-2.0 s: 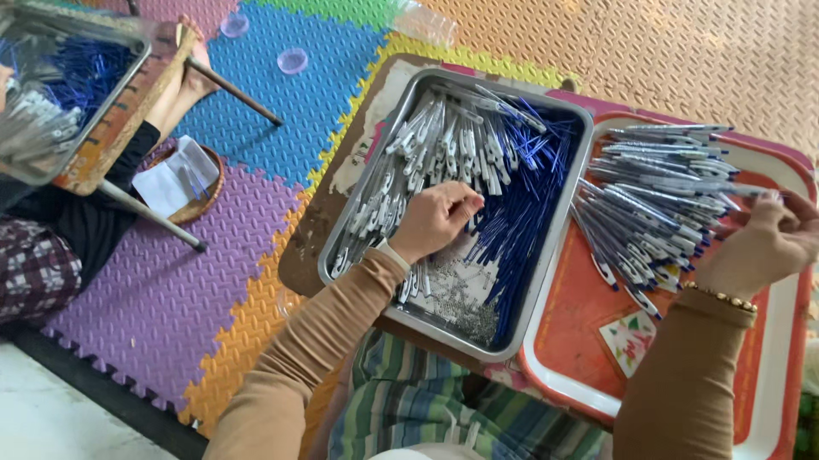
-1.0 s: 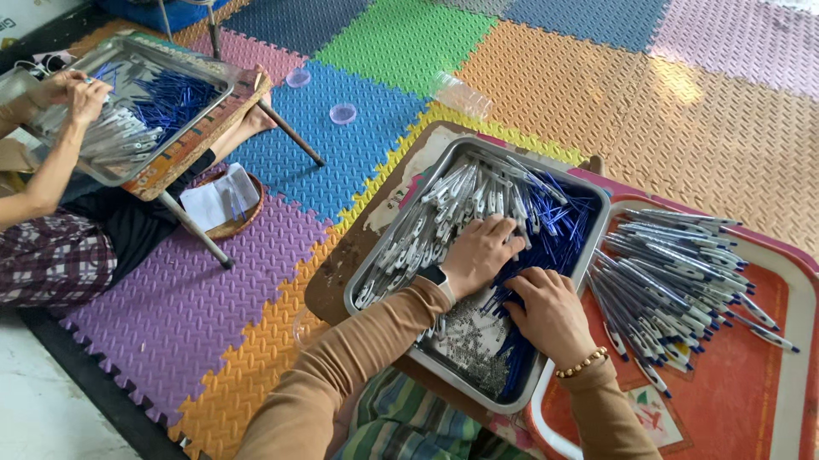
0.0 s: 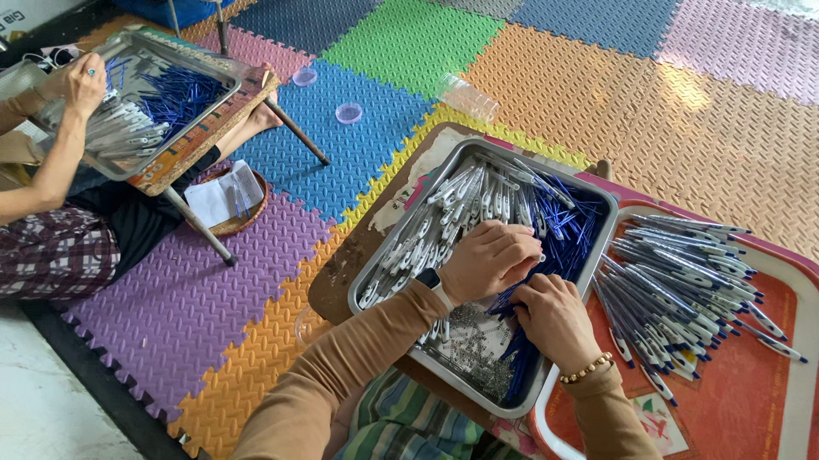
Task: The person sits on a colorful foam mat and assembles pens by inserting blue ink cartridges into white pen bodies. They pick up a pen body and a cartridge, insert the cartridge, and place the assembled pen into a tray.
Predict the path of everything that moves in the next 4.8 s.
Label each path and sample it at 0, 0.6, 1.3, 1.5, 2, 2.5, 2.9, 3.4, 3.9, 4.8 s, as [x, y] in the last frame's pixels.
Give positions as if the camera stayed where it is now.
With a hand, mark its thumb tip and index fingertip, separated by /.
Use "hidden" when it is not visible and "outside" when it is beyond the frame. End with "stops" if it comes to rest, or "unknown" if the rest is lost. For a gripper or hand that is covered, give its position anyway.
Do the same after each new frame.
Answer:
white and clear pen body: [527, 250] [519, 242] [524, 242] [521, 244] [521, 250] [521, 249] [522, 255] [526, 261] [522, 272] [520, 267]
blue ink cartridge: hidden hidden hidden hidden hidden [499, 298] [534, 268] [544, 265] stops
left hand: [539, 260]/[541, 253] [527, 249]/[530, 235] [525, 248]/[534, 235] [525, 247]/[529, 238] [526, 255]/[529, 247] [524, 255]/[529, 247] [529, 259]/[538, 250] [530, 263]/[539, 261] [536, 276]/[536, 271] [532, 269]/[537, 267]
right hand: [517, 315]/[520, 307] [511, 315]/[515, 308] [495, 329]/[501, 321] [495, 332]/[502, 322] [502, 330]/[510, 324] [507, 310]/[511, 311] [537, 278]/[538, 269] [547, 270]/[550, 264] [543, 282]/[544, 263] [541, 275]/[548, 261]

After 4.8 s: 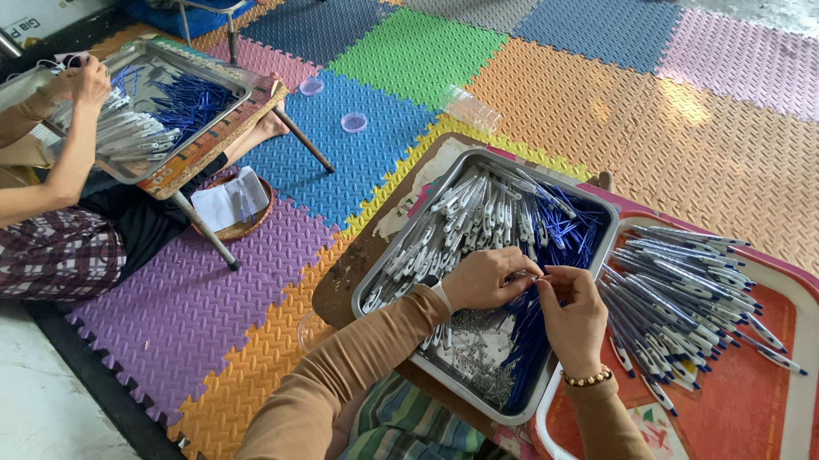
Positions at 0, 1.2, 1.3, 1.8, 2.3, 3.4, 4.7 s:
white and clear pen body: [522, 275] [537, 269] [536, 270] [536, 269] [528, 255] [522, 253] [529, 269]
blue ink cartridge: [543, 276] [559, 269] [559, 269] [558, 269] [590, 275] [539, 278] [572, 270]
left hand: [534, 277]/[538, 275] [536, 272]/[550, 257] [536, 270]/[552, 258] [537, 270]/[552, 257] [528, 261]/[544, 247] [528, 258]/[541, 242] [535, 273]/[547, 259]
right hand: [542, 283]/[550, 270] [569, 269]/[581, 271] [569, 269]/[581, 269] [559, 271]/[569, 270] [583, 269]/[581, 258] [546, 290]/[549, 282] [580, 268]/[598, 265]

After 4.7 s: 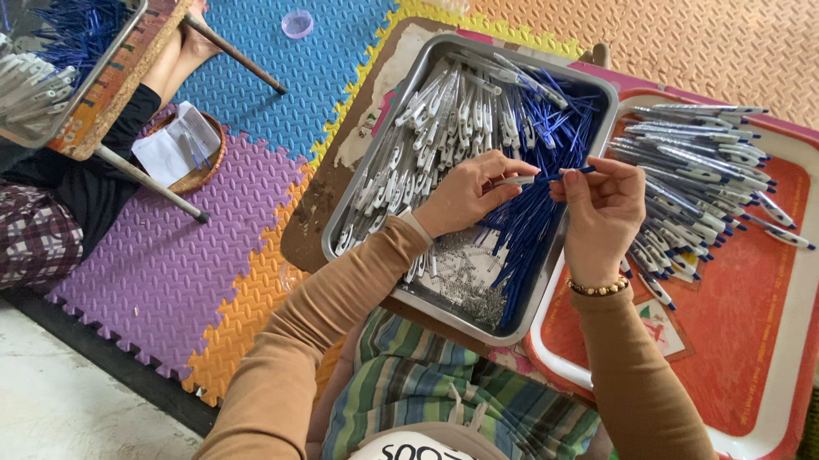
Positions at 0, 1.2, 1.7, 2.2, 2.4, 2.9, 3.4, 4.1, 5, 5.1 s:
blue ink cartridge: [563, 175] [534, 186] [535, 186] [541, 181] [541, 179] [545, 179] [543, 182] [546, 182] [539, 185] [538, 186]
left hand: [521, 184]/[534, 166] [521, 195]/[518, 186] [521, 195]/[523, 185] [517, 190]/[528, 176] [517, 189]/[530, 175] [520, 191]/[532, 175] [517, 185]/[532, 172] [521, 180]/[541, 164] [514, 170]/[522, 167] [514, 170]/[521, 168]
right hand: [572, 171]/[593, 164] [536, 188]/[541, 181] [543, 184]/[544, 176] [553, 181]/[557, 175] [545, 184]/[547, 178] [552, 179]/[555, 171] [553, 183]/[551, 181] [559, 185]/[554, 176] [542, 186]/[539, 177] [541, 187]/[537, 179]

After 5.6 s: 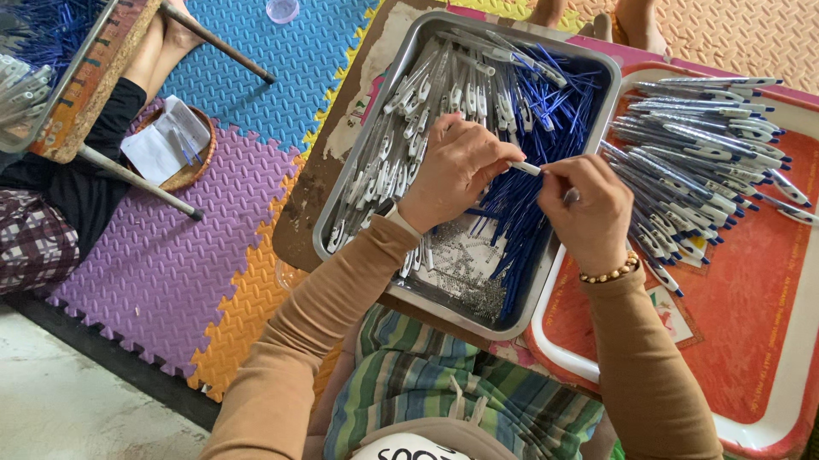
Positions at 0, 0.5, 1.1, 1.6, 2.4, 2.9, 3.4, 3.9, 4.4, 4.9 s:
white and clear pen body: [521, 166] [516, 166] [521, 159] [496, 140] [485, 124] [493, 132] [519, 152] [521, 153] [525, 159] [528, 163]
blue ink cartridge: [543, 172] [531, 173] [541, 170] [549, 165] [552, 155] [521, 176] [515, 172] [540, 159] [537, 163] [542, 166]
left hand: [511, 161]/[519, 154] [512, 158]/[516, 160] [513, 163]/[517, 134] [496, 155]/[498, 137] [482, 137]/[490, 113] [490, 147]/[498, 124] [509, 165]/[520, 147] [508, 158]/[522, 145] [514, 166]/[529, 148] [516, 174]/[533, 149]
right hand: [549, 173]/[544, 170] [530, 174]/[532, 161] [546, 171]/[542, 167] [550, 166]/[547, 155] [570, 160]/[576, 163] [546, 188]/[544, 167] [526, 190]/[523, 187] [547, 168]/[545, 154] [539, 170]/[541, 159] [544, 172]/[544, 162]

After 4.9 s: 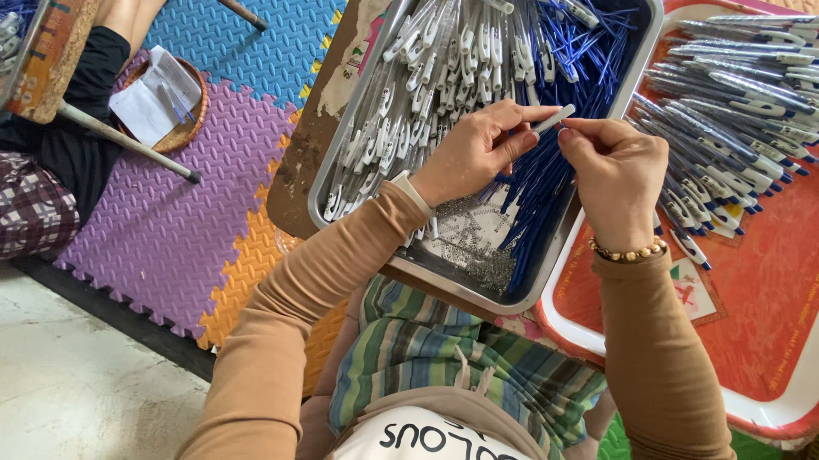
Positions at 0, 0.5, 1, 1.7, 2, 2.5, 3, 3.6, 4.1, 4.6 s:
white and clear pen body: [548, 121] [547, 116] [547, 116] [546, 125] [546, 125] [553, 122] [547, 121] [549, 129] [549, 129] [534, 110]
blue ink cartridge: [563, 125] [561, 117] [561, 121] [561, 127] [561, 126] [566, 122] [582, 111] [585, 119] [590, 115] [626, 108]
left hand: [534, 135]/[555, 105] [535, 126]/[553, 107] [534, 127]/[550, 108] [542, 144]/[554, 108] [539, 145]/[557, 112] [544, 144]/[560, 110] [528, 132]/[551, 113] [534, 139]/[559, 120] [532, 140]/[557, 120] [515, 125]/[539, 98]
right hand: [565, 132]/[566, 120] [568, 130]/[569, 115] [565, 128]/[566, 115] [565, 131]/[566, 120] [566, 129]/[564, 129] [570, 123]/[568, 123] [584, 111]/[585, 103] [583, 111]/[587, 133] [600, 106]/[594, 120] [660, 96]/[652, 116]

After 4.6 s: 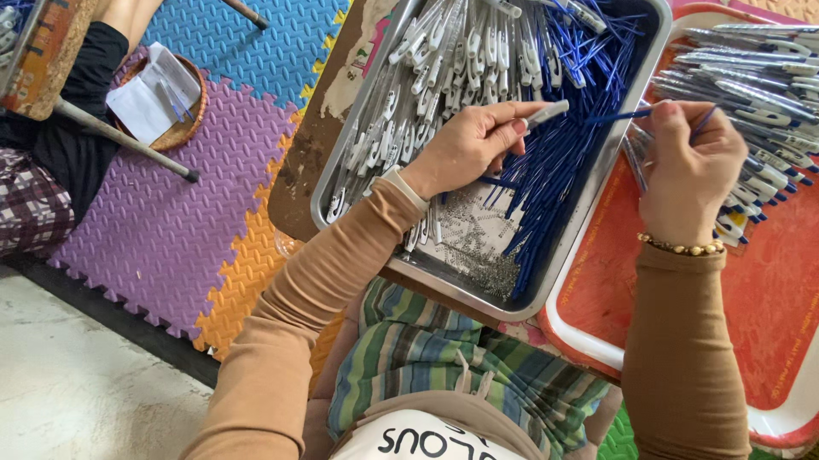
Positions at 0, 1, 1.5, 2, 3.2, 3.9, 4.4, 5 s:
white and clear pen body: [541, 116] [541, 110] [548, 123] [548, 126] [551, 139] [552, 146] [538, 116] [521, 84]
blue ink cartridge: [632, 115] [597, 107] [602, 116] [603, 116] [636, 116] [640, 115] hidden hidden
left hand: [522, 130]/[546, 104] [518, 128]/[546, 97] [525, 135]/[556, 111] [525, 138]/[557, 116] [532, 150]/[564, 127] [530, 155]/[564, 136] [521, 131]/[548, 105] [508, 108]/[524, 73]
right hand: [666, 104]/[659, 124] [611, 129]/[601, 98] [618, 112]/[608, 110] [620, 108]/[608, 109] [637, 109]/[673, 84] [643, 106]/[720, 69] [564, 133]/[580, 89] [517, 185]/[524, 185]

